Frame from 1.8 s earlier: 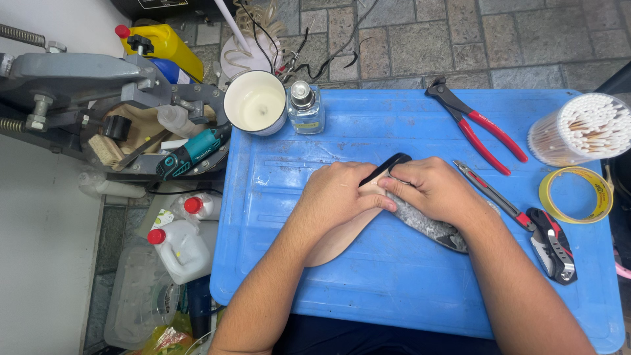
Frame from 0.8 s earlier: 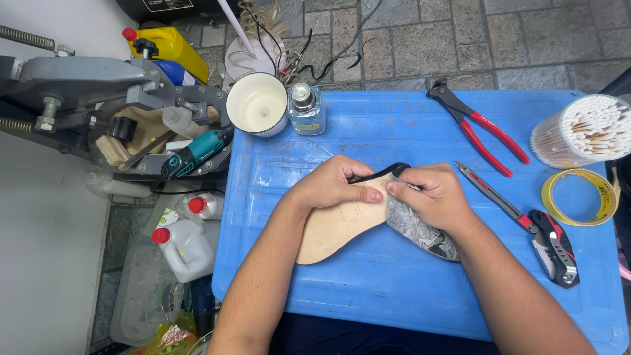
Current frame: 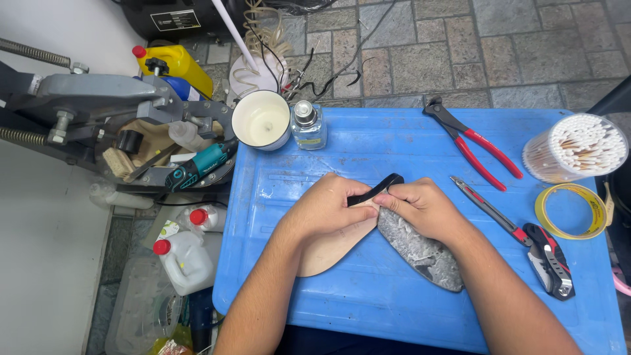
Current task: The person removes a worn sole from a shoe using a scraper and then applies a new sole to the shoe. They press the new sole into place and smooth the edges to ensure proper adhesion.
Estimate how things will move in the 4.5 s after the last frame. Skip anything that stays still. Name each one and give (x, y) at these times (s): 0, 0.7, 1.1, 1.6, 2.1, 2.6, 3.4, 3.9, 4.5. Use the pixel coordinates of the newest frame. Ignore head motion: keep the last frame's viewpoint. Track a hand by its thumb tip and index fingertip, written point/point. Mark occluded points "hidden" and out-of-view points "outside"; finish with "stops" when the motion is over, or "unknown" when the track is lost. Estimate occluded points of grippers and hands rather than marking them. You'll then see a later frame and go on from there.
worn black sole with grey glue residue: (412, 244) (409, 254) (407, 258) (408, 246) (415, 243) (418, 250) (412, 251) (410, 260) (400, 263)
left hand: (374, 214)/(371, 203) (377, 222)/(370, 221) (371, 217)/(368, 219) (385, 192)/(388, 175) (385, 189)/(377, 179) (395, 213)/(396, 170) (385, 209)/(409, 170) (384, 203)/(399, 165) (376, 208)/(384, 179)
right hand: (377, 199)/(385, 209) (382, 208)/(398, 222) (386, 205)/(399, 223) (376, 194)/(385, 203) (378, 182)/(384, 191) (380, 191)/(379, 203) (387, 195)/(388, 203) (374, 199)/(397, 219) (379, 209)/(387, 227)

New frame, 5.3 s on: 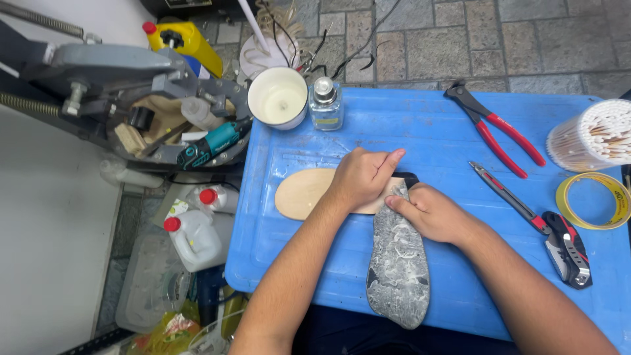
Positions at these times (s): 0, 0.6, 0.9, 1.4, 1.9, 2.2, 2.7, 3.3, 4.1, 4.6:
tan leather sole with black edge: (332, 191) (330, 184) (331, 186) (328, 185) (341, 185) (337, 183) (337, 182) stops
worn black sole with grey glue residue: (398, 253) (403, 252) (399, 254) (400, 237) (401, 242) (380, 229) (375, 229) (371, 229) (366, 229) (370, 233)
left hand: (402, 152)/(387, 170) (401, 152)/(384, 172) (406, 153)/(387, 171) (413, 154)/(397, 140) (402, 175)/(400, 165) (405, 166)/(402, 163) (410, 173)/(405, 167) (410, 178)/(406, 173) (411, 184)/(406, 178) (413, 186)/(415, 169)
right hand: (389, 199)/(415, 220) (390, 209)/(405, 230) (392, 206)/(399, 228) (424, 185)/(434, 176) (416, 194)/(414, 162) (413, 193)/(412, 163) (412, 194)/(415, 169) (413, 193)/(418, 174) (415, 194)/(419, 180) (409, 198)/(422, 168)

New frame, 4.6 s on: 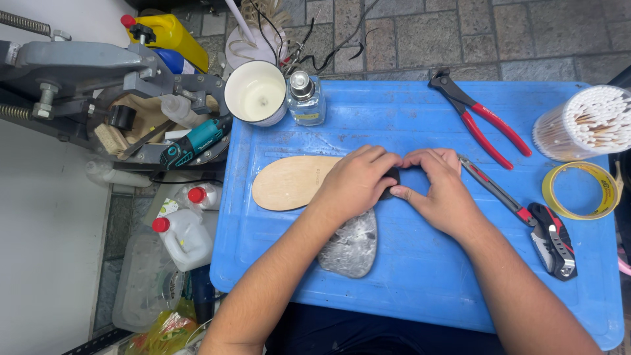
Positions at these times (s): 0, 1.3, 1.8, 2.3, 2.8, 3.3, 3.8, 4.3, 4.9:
tan leather sole with black edge: (314, 181) (308, 177) (320, 198) (370, 233) (416, 234) (420, 247) (444, 236) (456, 227) (449, 246)
worn black sole with grey glue residue: (353, 233) (369, 212) (392, 222) (416, 216) (406, 219) (384, 250) (370, 239) (367, 228) (377, 250)
left hand: (394, 184)/(394, 166) (407, 175)/(408, 158) (419, 162)/(414, 154) (435, 171)/(420, 140) (448, 223)/(423, 162) (427, 199)/(412, 194) (410, 186)/(407, 187) (396, 179)/(384, 193) (422, 189)/(382, 197)
right hand: (392, 196)/(403, 165) (394, 204)/(404, 146) (431, 179)/(406, 147) (462, 152)/(412, 145) (481, 137)/(422, 137) (440, 145)/(394, 157) (412, 200)/(406, 183) (422, 185)/(407, 182) (408, 199)/(413, 190)

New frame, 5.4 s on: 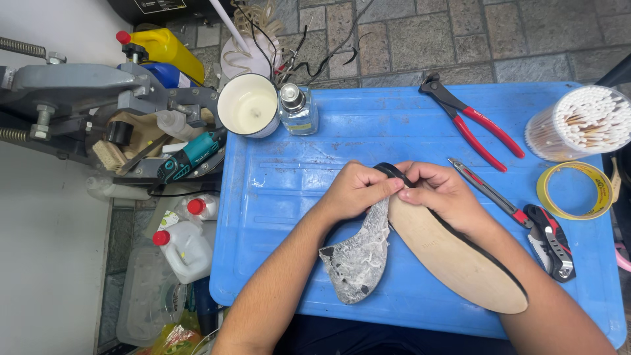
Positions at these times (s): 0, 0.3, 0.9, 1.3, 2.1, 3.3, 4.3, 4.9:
tan leather sole with black edge: (446, 243) (454, 239) (439, 252) (439, 266) (444, 251) (462, 245) (424, 209) (420, 197)
worn black sole with grey glue residue: (365, 245) (362, 247) (378, 252) (365, 255) (389, 257) (418, 253) (348, 201) (286, 197)
left hand: (397, 183)/(389, 199) (393, 184)/(380, 201) (403, 178)/(378, 200) (404, 177)/(394, 196) (400, 172)/(393, 194) (396, 165)/(396, 191) (339, 191)/(309, 169) (281, 188)/(268, 159)
right hand: (404, 194)/(409, 193) (413, 190)/(413, 191) (401, 197)/(408, 193) (393, 194)/(398, 193) (407, 186)/(424, 191) (430, 169)/(390, 163) (461, 143)/(452, 142) (481, 148)/(476, 147)

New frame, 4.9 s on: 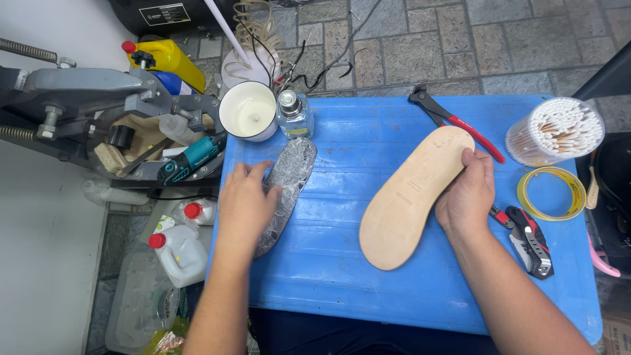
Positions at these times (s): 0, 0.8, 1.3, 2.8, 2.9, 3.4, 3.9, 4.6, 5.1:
tan leather sole with black edge: (412, 197) (372, 199) (365, 202) (364, 210) stops
left hand: (278, 185)/(267, 157) (372, 201)/(368, 173) (365, 204)/(362, 180) (408, 172)/(403, 169) (407, 172)/(401, 169) (406, 174)/(403, 170) (404, 183)/(406, 174) (411, 177)/(407, 172) (401, 162)/(400, 157)
right hand: (470, 150)/(465, 150) (410, 195)/(412, 172) (394, 186)/(397, 180) (414, 168)/(416, 166) (415, 170)/(414, 164) (409, 181)/(408, 170) (417, 173)/(418, 171) (416, 185)/(414, 170) (419, 176)/(419, 170)

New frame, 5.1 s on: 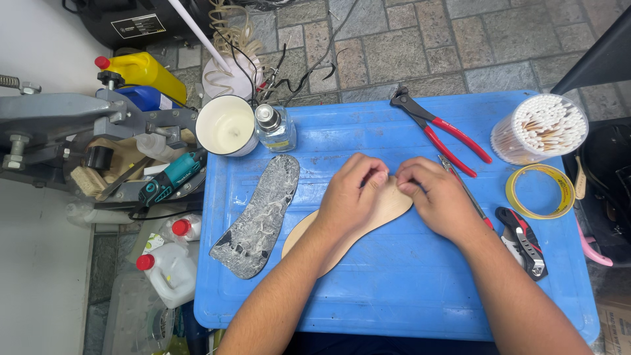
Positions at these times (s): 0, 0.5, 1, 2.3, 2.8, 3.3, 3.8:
tan leather sole with black edge: (352, 225) (339, 225) (344, 226) (343, 224) (344, 220) (348, 221) (355, 221)
left hand: (384, 176)/(383, 171) (387, 201)/(384, 194) (400, 198)/(392, 189) (402, 195)/(400, 185) (404, 175)/(399, 175) (351, 173)/(339, 162) (362, 195)/(356, 191)
right hand: (404, 188)/(403, 182) (420, 188)/(420, 174) (424, 187)/(421, 175) (408, 185)/(411, 185) (405, 196)/(409, 177) (406, 180)/(410, 177) (397, 191)/(400, 178)

